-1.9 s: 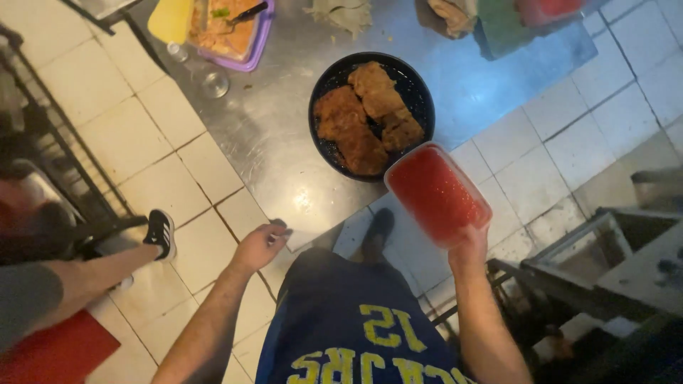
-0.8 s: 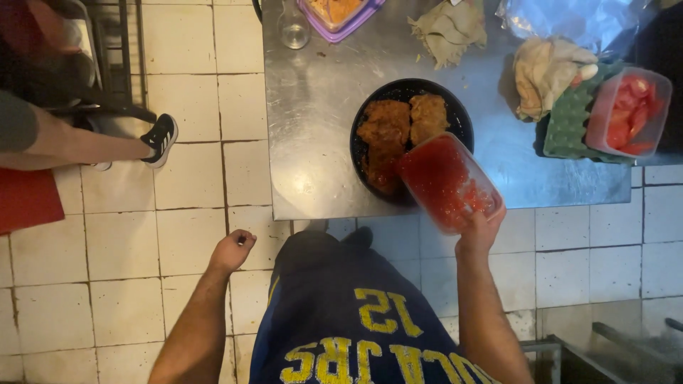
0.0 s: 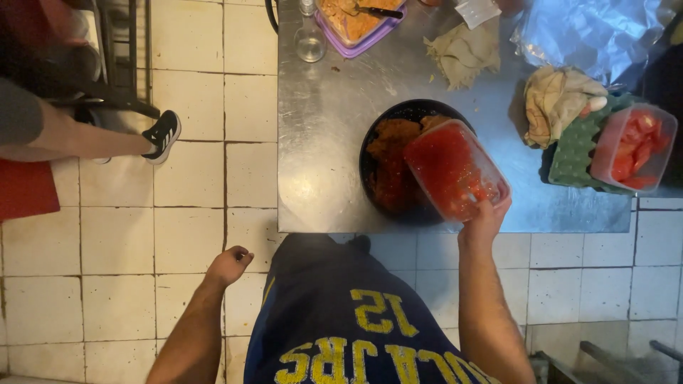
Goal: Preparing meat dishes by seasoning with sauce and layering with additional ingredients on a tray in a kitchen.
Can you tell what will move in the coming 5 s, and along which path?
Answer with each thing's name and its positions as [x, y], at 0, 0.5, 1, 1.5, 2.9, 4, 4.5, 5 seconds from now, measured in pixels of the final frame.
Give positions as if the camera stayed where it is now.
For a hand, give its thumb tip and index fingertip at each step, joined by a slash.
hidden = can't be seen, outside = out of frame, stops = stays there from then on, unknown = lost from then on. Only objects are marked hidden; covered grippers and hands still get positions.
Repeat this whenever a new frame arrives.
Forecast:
clear plastic container of red sauce: [456, 171] [459, 156] [502, 190] [501, 236] [498, 189] [511, 168] [517, 208] [524, 201]
left hand: [253, 256]/[248, 254] [255, 251]/[250, 250] [260, 249]/[254, 248] [263, 249]/[256, 245] [257, 254]/[251, 253] [258, 256]/[252, 255] [293, 277]/[305, 292] [336, 265]/[321, 281]
right hand: [475, 192]/[506, 177] [479, 175]/[504, 164] [514, 224]/[541, 209] [514, 263]/[547, 255] [515, 216]/[546, 206] [525, 197]/[560, 188] [537, 242]/[557, 224] [535, 229]/[541, 205]

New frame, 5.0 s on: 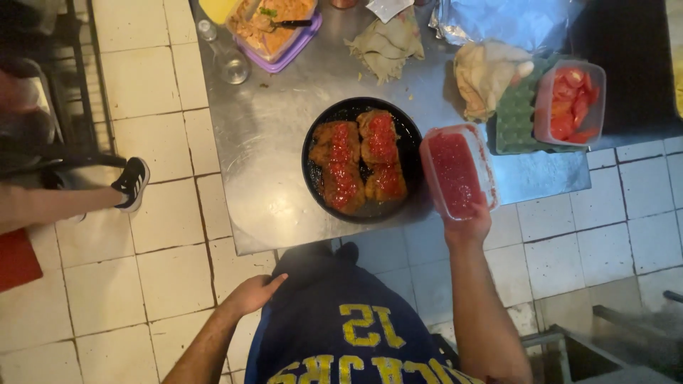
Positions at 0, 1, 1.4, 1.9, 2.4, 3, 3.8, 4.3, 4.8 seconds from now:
clear plastic container of red sauce: [459, 173] [431, 86] stops
left hand: [287, 273]/[281, 292] [335, 168]/[330, 144] [379, 169]/[367, 141] [390, 182]/[362, 160] [379, 217]/[362, 183] [369, 204]/[355, 180] [404, 218]/[400, 187] [419, 207]/[408, 175] [412, 174]/[398, 147]
right hand: [467, 197]/[472, 173] [476, 150]/[473, 150] [466, 255]/[461, 255] [476, 275]/[467, 275] [464, 273]/[457, 275] [465, 273]/[457, 275] [467, 279]/[459, 281] [466, 273]/[457, 275] [465, 279]/[456, 281]

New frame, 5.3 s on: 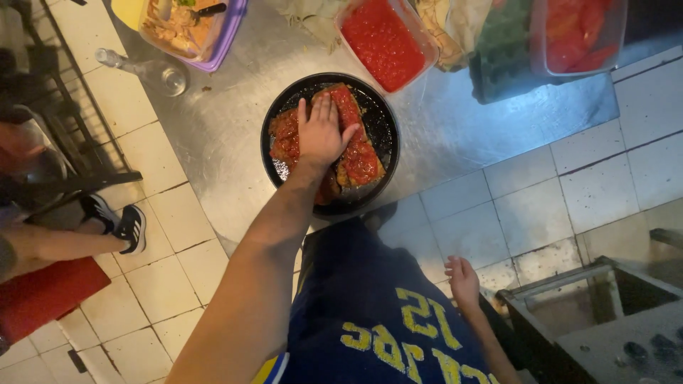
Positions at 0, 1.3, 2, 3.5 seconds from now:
crumpled patterned kitchen towel: [451, 30] [451, 30] [451, 30] [499, 116]
left hand: [360, 123]/[334, 104] [364, 200]/[352, 173] [336, 150]/[312, 123] [526, 118]/[525, 100]
right hand: [458, 258]/[451, 260] [466, 263]/[460, 263] [482, 218]/[477, 220] [496, 107]/[491, 108]

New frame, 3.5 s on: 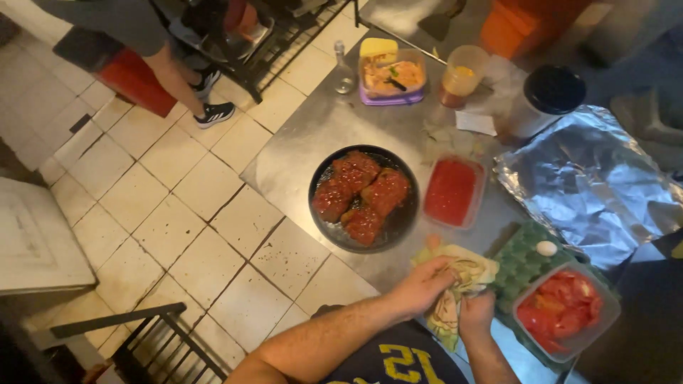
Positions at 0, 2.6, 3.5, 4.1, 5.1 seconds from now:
left hand: [457, 275]/[468, 272] [172, 66]/[171, 76] outside outside outside
right hand: [459, 287]/[456, 285] [275, 80]/[275, 87] outside outside outside

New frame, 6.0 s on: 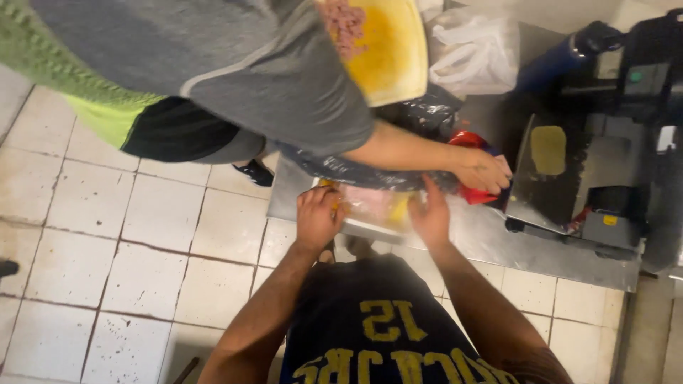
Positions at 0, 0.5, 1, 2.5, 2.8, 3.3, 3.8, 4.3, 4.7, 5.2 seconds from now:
black plastic bag: [395, 149] [392, 121] [394, 96] [396, 120] [396, 120] hidden hidden hidden hidden hidden
white plastic tub of cold cuts: [371, 208] [370, 200] [379, 179] [387, 187] [387, 187] hidden hidden hidden hidden hidden
stack of ham slices: hidden hidden [410, 136] [312, 241] [198, 332] outside outside outside outside outside
left hand: [343, 206]/[340, 196] [385, 147]/[373, 150] [376, 140]/[371, 130] [342, 285]/[328, 264] [242, 358]/[227, 346] outside outside outside outside outside
right hand: [413, 198]/[424, 175] [393, 197]/[393, 179] [419, 109]/[439, 118] [344, 198]/[292, 218] [234, 273]/[183, 312] outside outside outside outside outside

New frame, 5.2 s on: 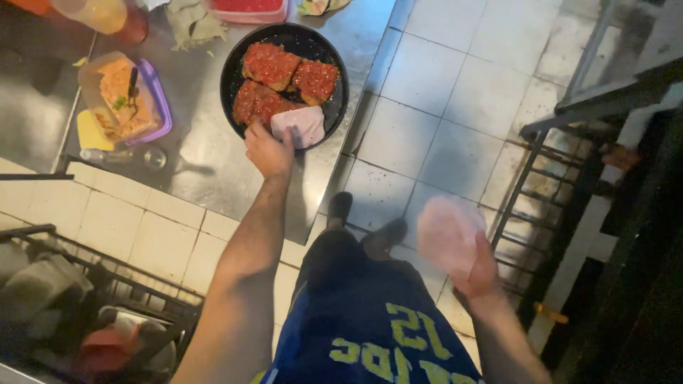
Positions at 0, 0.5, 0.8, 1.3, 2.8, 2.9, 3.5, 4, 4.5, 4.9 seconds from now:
stack of ham slices: [449, 235] [410, 102] [374, 50] [384, 5] outside [292, 12] [338, 28] outside [276, 9] [279, 24]
ham slice: [299, 126] [286, 118] stops
ham slice: hidden hidden hidden [293, 50] [253, 32] [253, 32] [253, 32] [253, 32] [253, 32] hidden
ham slice: hidden hidden hidden hidden hidden [268, 30] [263, 41] [247, 37] stops
left hand: [294, 134]/[265, 119] [409, 150]/[404, 141] [370, 76]/[372, 76] [292, 37]/[287, 37] [261, 10]/[270, 12] [242, 20]/[244, 22] [243, 26]/[241, 21] [313, 18]/[304, 11] [303, 26]/[301, 34] [306, 36]/[308, 38]
right hand: [489, 220]/[444, 207] [467, 91]/[407, 89] [421, 35]/[374, 50] outside outside outside/[276, 9] outside/[324, 18] outside outside/[246, 5] outside/[264, 37]

